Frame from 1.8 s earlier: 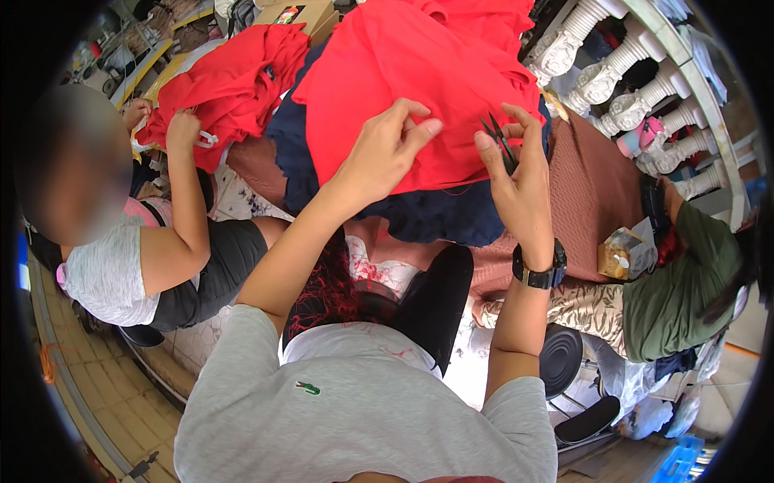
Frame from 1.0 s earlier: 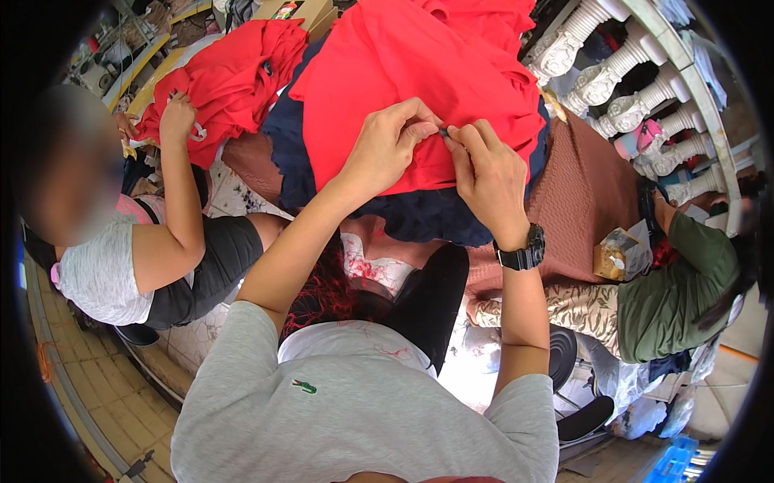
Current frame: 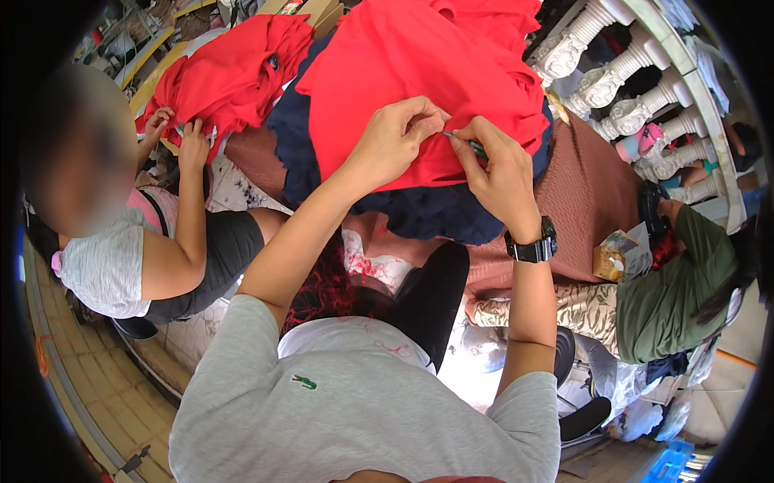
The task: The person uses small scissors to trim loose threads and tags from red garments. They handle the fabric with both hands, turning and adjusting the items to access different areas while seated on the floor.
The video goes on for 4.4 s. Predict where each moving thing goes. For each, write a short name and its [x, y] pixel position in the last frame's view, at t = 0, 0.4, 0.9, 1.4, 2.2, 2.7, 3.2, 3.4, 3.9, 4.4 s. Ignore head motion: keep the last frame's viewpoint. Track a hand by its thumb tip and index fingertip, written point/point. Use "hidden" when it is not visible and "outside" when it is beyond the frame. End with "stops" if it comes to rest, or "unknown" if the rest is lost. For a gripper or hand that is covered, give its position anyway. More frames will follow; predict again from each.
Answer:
small black thread snips: [469, 145] [470, 201] [464, 214] [455, 202] [460, 202] [517, 151] [476, 88] [401, 84] [401, 95] [397, 99]
red shirt with small logo: [421, 92] [421, 95] [426, 108] [422, 107] [419, 102] [416, 96] [401, 94] stops
left hand: [439, 123]/[435, 129] [423, 152]/[422, 136] [402, 265]/[404, 255] [394, 222]/[395, 221] [411, 209]/[407, 192] [339, 160]/[343, 149] [304, 110]/[295, 97] [353, 107]/[352, 96] [352, 99]/[354, 104] [359, 92]/[358, 96]
right hand: [460, 142]/[468, 136] [448, 187]/[455, 186] [445, 196]/[447, 192] [431, 186]/[430, 202] [434, 183]/[432, 190] [497, 130]/[535, 102] [434, 90]/[445, 52] [382, 89]/[385, 76] [379, 99]/[389, 93] [377, 104]/[387, 98]

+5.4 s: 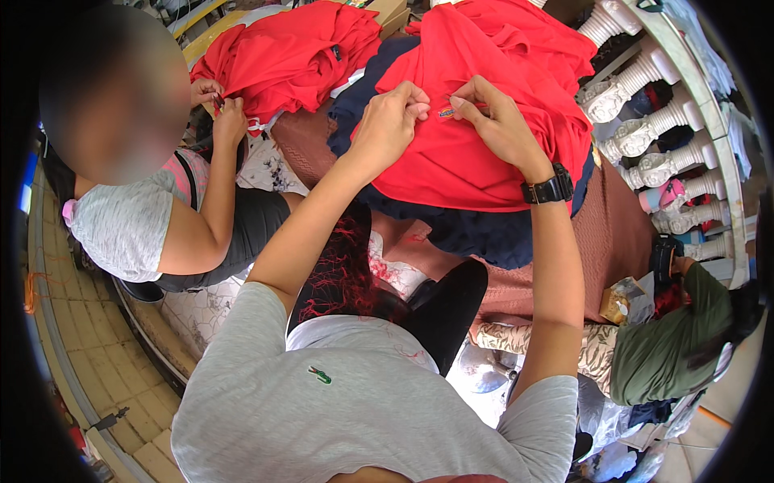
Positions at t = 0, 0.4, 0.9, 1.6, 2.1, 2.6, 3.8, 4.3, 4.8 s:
small black thread snips: [481, 110] [470, 117] [458, 117] [474, 112] [457, 115] [546, 211] [571, 207] [602, 224] [634, 245]
red shirt with small logo: [474, 121] [476, 120] [474, 120] [473, 122] [472, 119] [471, 128] [497, 139] [448, 148] [463, 152]
left hand: [422, 104]/[421, 106] [420, 101]/[419, 106] [415, 93]/[416, 101] [413, 103]/[411, 108] [417, 96]/[418, 105] [402, 248]/[404, 239] [412, 98]/[396, 84] [286, 191]/[289, 167] [311, 182]/[317, 170]
right hand: [456, 102]/[458, 102] [450, 115]/[456, 110] [446, 114]/[453, 108] [449, 108]/[455, 106] [442, 113]/[448, 108] [513, 185]/[520, 175] [563, 192]/[576, 190] [588, 196]/[588, 201] [619, 209]/[618, 222]

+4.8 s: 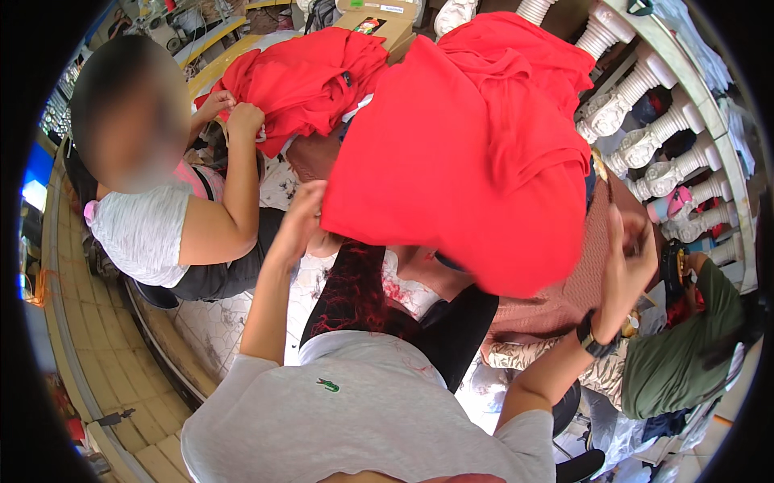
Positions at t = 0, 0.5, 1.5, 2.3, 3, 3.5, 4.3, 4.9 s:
small black thread snips: [631, 245] hidden hidden [612, 161] [708, 177] [730, 166] hidden hidden
red shirt with small logo: [466, 169] [466, 160] [482, 115] [476, 149] [516, 107] [582, 69] [530, 63] [556, 48]
left hand: [323, 199]/[330, 189] [360, 203]/[351, 189] [350, 119]/[380, 72] [384, 45]/[393, 42] outside outside unknown
right hand: [614, 212]/[614, 225] [388, 83]/[383, 79] unknown

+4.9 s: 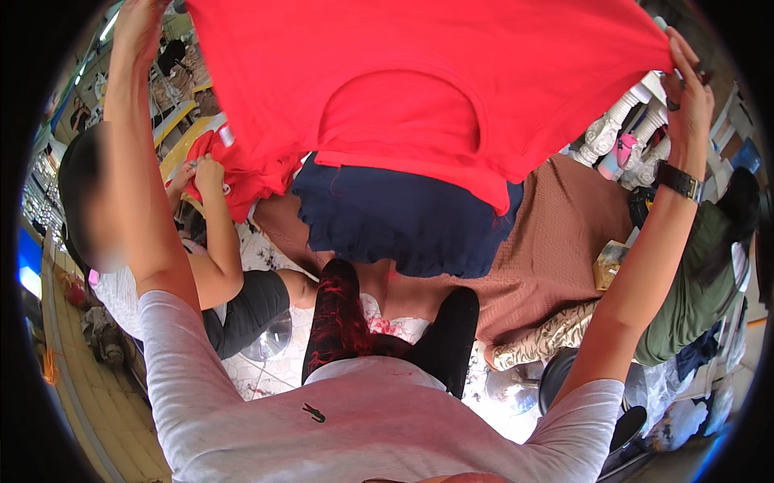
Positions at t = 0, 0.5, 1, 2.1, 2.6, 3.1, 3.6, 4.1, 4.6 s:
small black thread snips: [697, 78] [550, 117] [485, 249] [490, 254] [468, 256] [480, 234] [481, 233] [484, 227] [457, 220]
red shirt with small logo: [417, 60] [407, 162] [417, 172] [418, 176] [419, 176] [420, 173] [421, 174] [419, 174] [414, 173]
left hand: outside [328, 85]/[319, 68] [456, 215]/[452, 207] [441, 207]/[438, 207] [441, 238]/[439, 232] [445, 208]/[444, 205] [435, 220]/[434, 211] [448, 206]/[448, 210] [447, 210]/[447, 215]
right hand: [672, 42]/[667, 28] [537, 108]/[538, 106] [467, 238]/[479, 235] [469, 242]/[484, 234] [453, 251]/[460, 234] [464, 224]/[466, 214] [466, 226]/[469, 217] [470, 224]/[482, 208] [461, 227]/[465, 223]

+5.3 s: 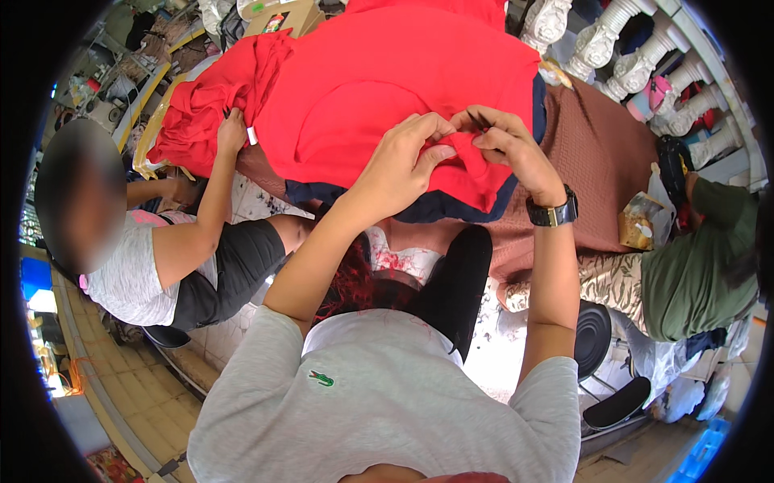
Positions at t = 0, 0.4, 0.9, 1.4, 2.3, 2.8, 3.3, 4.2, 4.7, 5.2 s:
small black thread snips: [479, 126] [510, 114] [508, 125] [534, 167] [550, 58] [651, 6] [601, 21] [537, 51] [576, 88] [542, 95]
red shirt with small logo: [399, 99] [404, 95] [401, 94] [377, 101] [397, 100] outside outside outside stops
red garment with dark label: hidden hidden hidden hidden hidden hidden [405, 92] [405, 92] [408, 51] [401, 105]
left hand: [449, 149]/[447, 137] [444, 125]/[440, 115] [455, 130]/[453, 114] [319, 151]/[306, 151] [311, 37]/[306, 44] outside unknown
right hand: [480, 147]/[459, 130] [491, 113]/[493, 101] [487, 123]/[492, 113] [486, 165]/[494, 130] [536, 54]/[542, 56] outside unknown

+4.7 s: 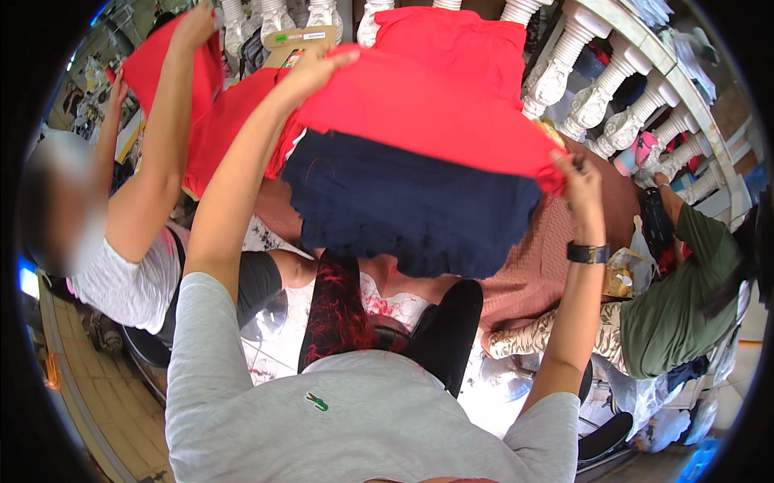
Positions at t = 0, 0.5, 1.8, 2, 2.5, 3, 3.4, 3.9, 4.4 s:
small black thread snips: [578, 162] [545, 163] [546, 219] [534, 254] [522, 272] [528, 253] [523, 236] [522, 228] [475, 245]
red garment with dark label: [429, 111] [413, 160] [418, 133] stops
left hand: [360, 61]/[347, 60] [351, 98]/[338, 99] [490, 214]/[474, 186] [484, 229]/[477, 218] [451, 258]/[446, 251] [448, 261]/[444, 246] [471, 214]/[464, 203] [462, 197]/[466, 205] [473, 203]/[473, 211]
right hand: [554, 157]/[560, 168] [523, 158]/[531, 163] [517, 207]/[520, 190] [507, 236]/[507, 230] [497, 256]/[499, 251] [509, 236]/[508, 239] [503, 216]/[502, 221] [503, 210]/[503, 215] [488, 234]/[459, 247]

